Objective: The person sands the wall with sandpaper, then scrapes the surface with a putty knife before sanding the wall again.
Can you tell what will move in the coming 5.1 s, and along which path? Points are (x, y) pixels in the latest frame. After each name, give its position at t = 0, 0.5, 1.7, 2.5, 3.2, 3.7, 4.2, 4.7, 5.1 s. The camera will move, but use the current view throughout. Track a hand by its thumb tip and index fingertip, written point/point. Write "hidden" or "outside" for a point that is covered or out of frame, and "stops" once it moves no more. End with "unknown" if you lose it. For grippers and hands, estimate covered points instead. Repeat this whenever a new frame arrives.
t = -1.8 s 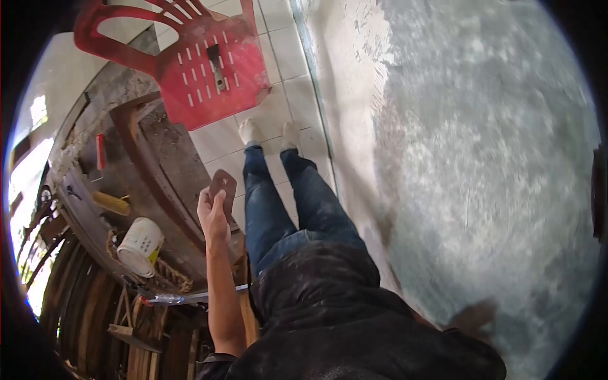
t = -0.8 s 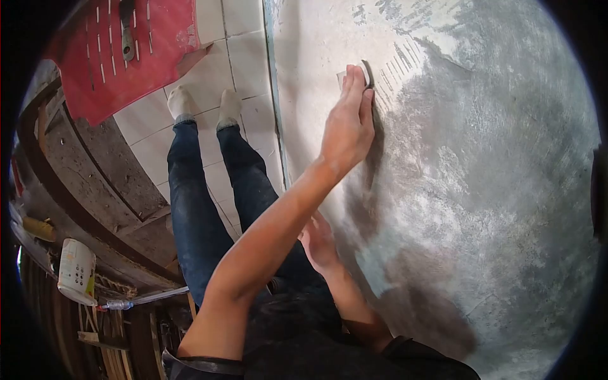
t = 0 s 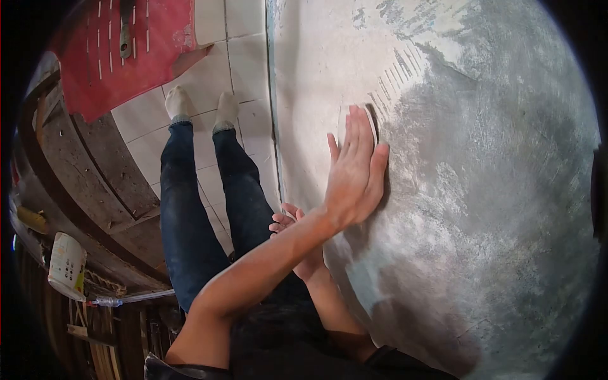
folded piece of sandpaper: (358, 123) (354, 110) (359, 107) (357, 121) (355, 116) (363, 127) (356, 110) (354, 113) (358, 119)
left hand: (382, 149)/(357, 112) (370, 129)/(354, 98) (376, 128)/(364, 100) (375, 146)/(365, 115) (373, 139)/(363, 107) (375, 144)/(367, 118) (371, 129)/(362, 105) (371, 134)/(362, 107) (373, 141)/(366, 116)
right hand: (302, 215)/(284, 205) (337, 208)/(318, 195) (325, 209)/(304, 198) (323, 207)/(302, 196) (323, 208)/(300, 193) (318, 210)/(294, 196) (320, 204)/(301, 191) (377, 209)/(353, 195) (386, 229)/(349, 229)

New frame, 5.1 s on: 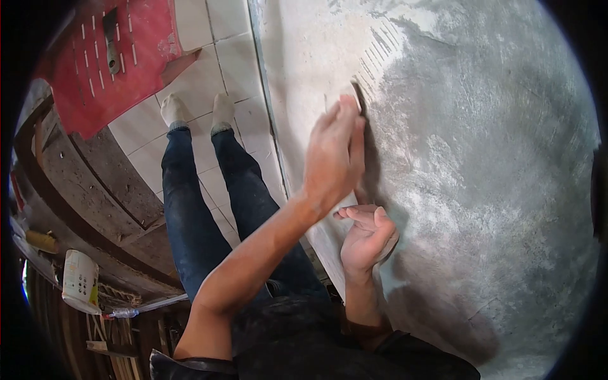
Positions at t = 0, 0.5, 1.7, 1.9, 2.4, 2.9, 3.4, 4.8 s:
folded piece of sandpaper: (344, 103) (349, 115) (337, 87) (347, 109) (350, 111) (354, 104) (351, 113) (357, 110)
left hand: (361, 123)/(352, 99) (362, 135)/(356, 106) (356, 100)/(343, 79) (369, 135)/(356, 104) (402, 154)/(353, 99) (414, 129)/(350, 83) (355, 123)/(348, 105) (385, 133)/(364, 102)
right hand: (385, 211)/(348, 214) (395, 208)/(368, 234) (404, 208)/(378, 234) (404, 206)/(378, 229) (406, 208)/(379, 230) (407, 213)/(382, 236) (409, 213)/(383, 237) (408, 210)/(381, 228)

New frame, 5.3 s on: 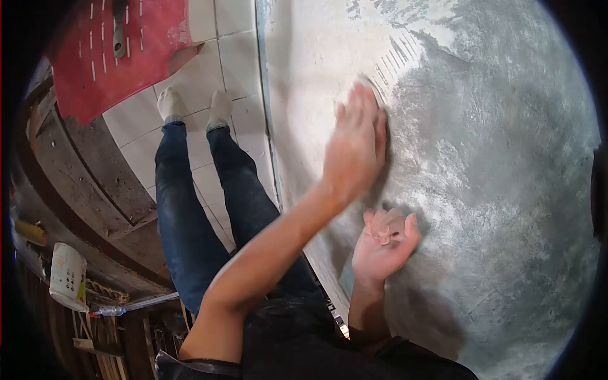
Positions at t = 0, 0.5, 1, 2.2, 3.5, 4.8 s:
folded piece of sandpaper: (361, 99) (361, 90) (364, 112) (366, 116) (357, 83) (341, 95)
left hand: (384, 119)/(366, 90) (379, 106)/(361, 80) (384, 136)/(370, 107) (390, 136)/(375, 103) (378, 106)/(362, 75) (357, 107)/(343, 84)
right hand: (415, 217)/(390, 241) (426, 261)/(406, 284) (435, 243)/(401, 239) (429, 254)/(392, 247) (425, 251)/(392, 241) (418, 251)/(386, 240)

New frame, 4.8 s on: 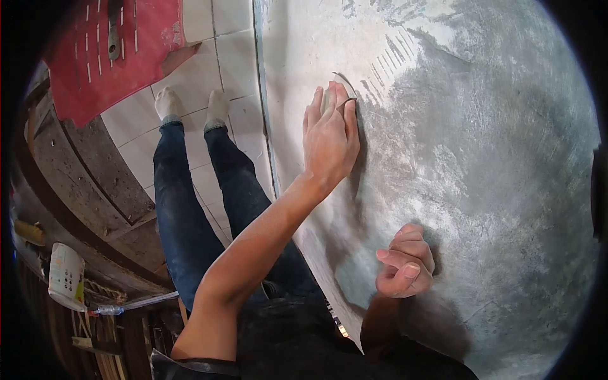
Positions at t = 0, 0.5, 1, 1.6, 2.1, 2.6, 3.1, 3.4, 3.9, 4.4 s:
folded piece of sandpaper: (336, 96) (342, 115) (350, 129) (337, 105) (338, 107) (344, 116) (342, 121) (345, 118) (349, 113) (336, 101)
left hand: (352, 109)/(338, 85) (359, 133)/(347, 107) (366, 146)/(353, 117) (354, 123)/(342, 97) (359, 126)/(342, 100) (384, 135)/(340, 105) (386, 136)/(337, 108) (389, 134)/(339, 105) (390, 121)/(336, 100) (375, 102)/(329, 91)

